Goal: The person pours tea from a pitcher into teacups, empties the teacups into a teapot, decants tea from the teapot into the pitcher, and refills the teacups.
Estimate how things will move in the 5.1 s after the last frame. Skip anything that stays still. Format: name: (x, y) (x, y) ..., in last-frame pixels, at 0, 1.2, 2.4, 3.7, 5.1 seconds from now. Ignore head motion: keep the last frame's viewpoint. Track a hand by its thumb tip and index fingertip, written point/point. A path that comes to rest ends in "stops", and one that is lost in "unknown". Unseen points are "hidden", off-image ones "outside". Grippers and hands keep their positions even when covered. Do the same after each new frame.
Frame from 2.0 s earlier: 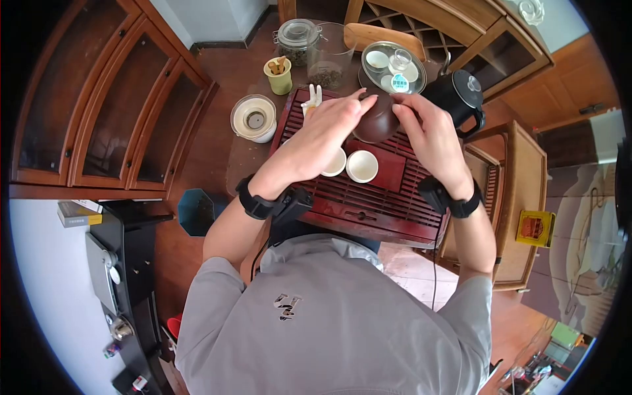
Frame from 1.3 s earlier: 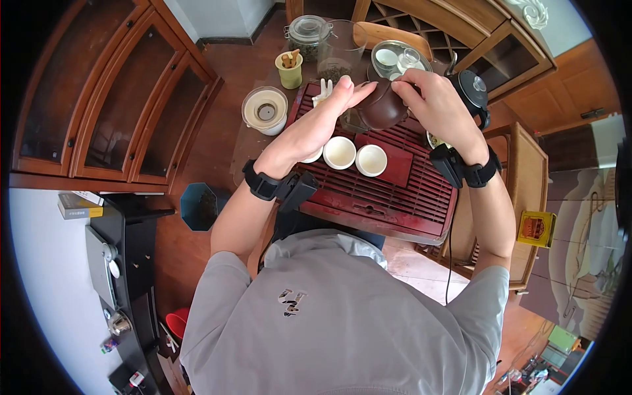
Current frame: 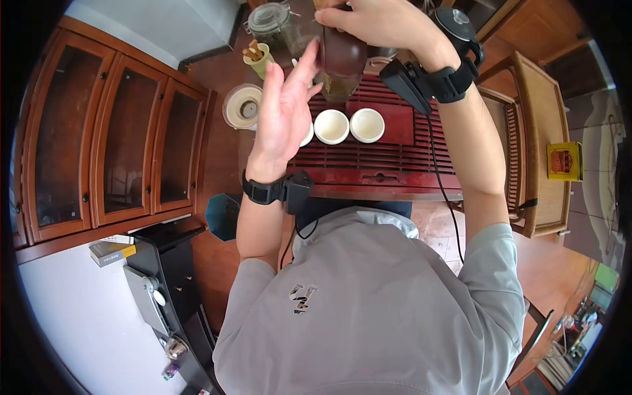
right hand: (324, 16)/(335, 16) (304, 14)/(318, 11) (317, 24)/(328, 25) (307, 31)/(324, 26) (319, 23)/(340, 24)

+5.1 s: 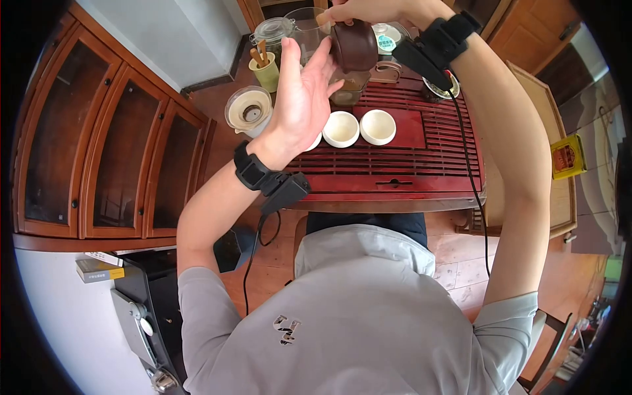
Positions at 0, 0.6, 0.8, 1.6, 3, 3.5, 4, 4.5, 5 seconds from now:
brown clay teapot: (355, 45) (434, 77) (446, 111) (425, 130) (418, 127) stops
brown clay teapot lid: (337, 46) (428, 69) (428, 78) (426, 121) stops
left hand: (286, 35)/(331, 42) (445, 94)/(421, 66) (458, 131)/(440, 90) (296, 153)/(295, 172) (296, 150)/(292, 175) (296, 151)/(291, 175) (299, 155)/(292, 179) (304, 157)/(295, 181) (311, 164)/(297, 185)
right hand: (330, 14)/(348, 19) (453, 74)/(449, 80) (464, 109)/(460, 117) (429, 155)/(436, 157) unknown

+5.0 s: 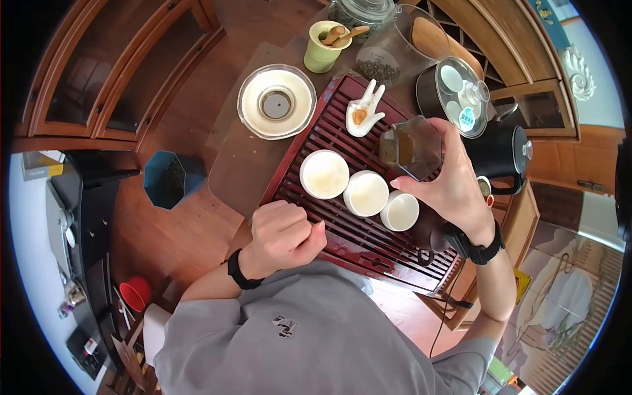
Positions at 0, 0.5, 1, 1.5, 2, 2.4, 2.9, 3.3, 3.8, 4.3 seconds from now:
hexagonal glass pitcher: (413, 149) (444, 159) (432, 182) (396, 189) (386, 191) (381, 193) (385, 193) (413, 197) (460, 222) (379, 192)
right hand: (401, 182)/(429, 122) (421, 201)/(463, 122) (402, 245)/(460, 133) (377, 233)/(408, 143) (375, 232)/(393, 148) (369, 233)/(388, 148) (374, 242)/(389, 145) (390, 264)/(418, 134) (423, 295)/(434, 155) (373, 243)/(386, 144)

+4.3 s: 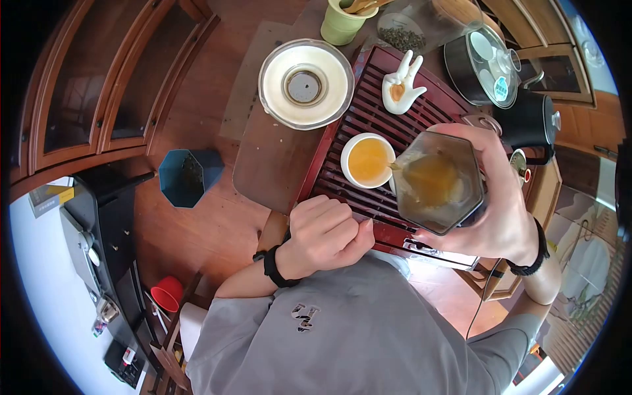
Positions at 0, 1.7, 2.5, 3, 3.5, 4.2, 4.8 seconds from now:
hexagonal glass pitcher: (437, 183) (539, 237) (503, 218) (505, 223) (500, 220) (492, 218) (504, 134)
right hand: (428, 234)/(444, 128) (503, 297)/(545, 180) (471, 272)/(512, 173) (476, 268)/(515, 187) (476, 261)/(512, 183) (470, 251)/(504, 180) (493, 169)/(523, 97)

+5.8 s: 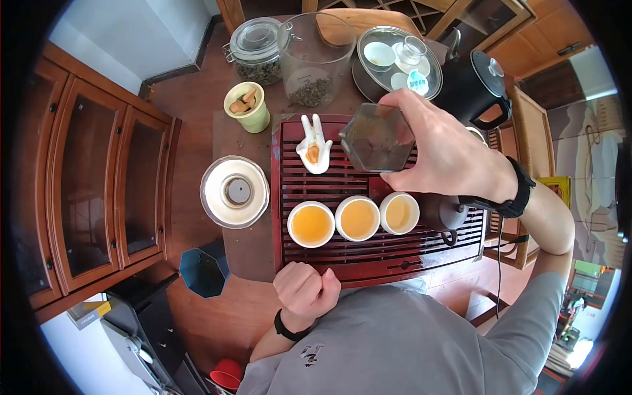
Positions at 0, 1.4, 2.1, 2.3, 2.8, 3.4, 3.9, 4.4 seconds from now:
brown clay teapot lid: (454, 211) (446, 212) (484, 203) (470, 199) stops
hexagonal glass pitcher: (377, 137) (371, 151) stops
small white teacup: (311, 224) (311, 224) (311, 224) (311, 224) (311, 224) (313, 224) (325, 242) (444, 232)
left hand: (325, 269)/(314, 290) (320, 266)/(312, 288) (304, 266)/(284, 253) (306, 258)/(280, 234) (310, 249)/(283, 210) (311, 244)/(291, 201) (322, 260)/(285, 217) (410, 264)/(414, 202)
right hand: (393, 173)/(385, 106) (451, 218)/(462, 215) (488, 205)/(496, 209) (476, 199)/(483, 203) (503, 209)/(497, 225) (515, 263)/(488, 279) (470, 268)/(466, 279) (453, 272)/(460, 276)

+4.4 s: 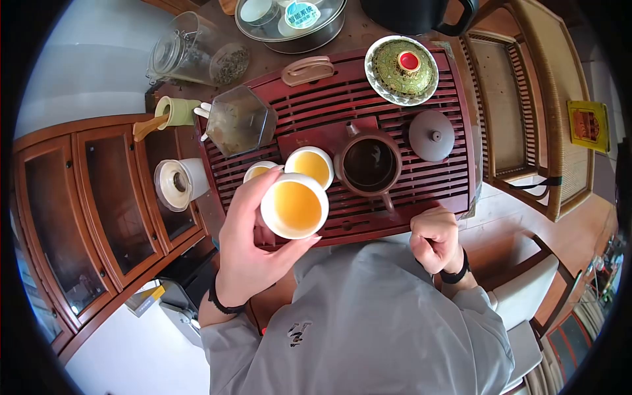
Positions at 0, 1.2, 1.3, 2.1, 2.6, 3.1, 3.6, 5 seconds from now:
small white teacup: (294, 206) (378, 170) (372, 170) (198, 207) (192, 199) stops
small white teacup: (260, 174) (260, 174) (260, 174) (260, 174) (260, 174) (260, 174) (264, 189) (269, 206)
left hand: (311, 234)/(274, 169) (370, 188)/(401, 164) (368, 187)/(399, 162) (237, 218)/(199, 185) (245, 213)/(206, 175) (266, 216)/(224, 171) (273, 209)/(248, 172) (297, 236)/(250, 180)

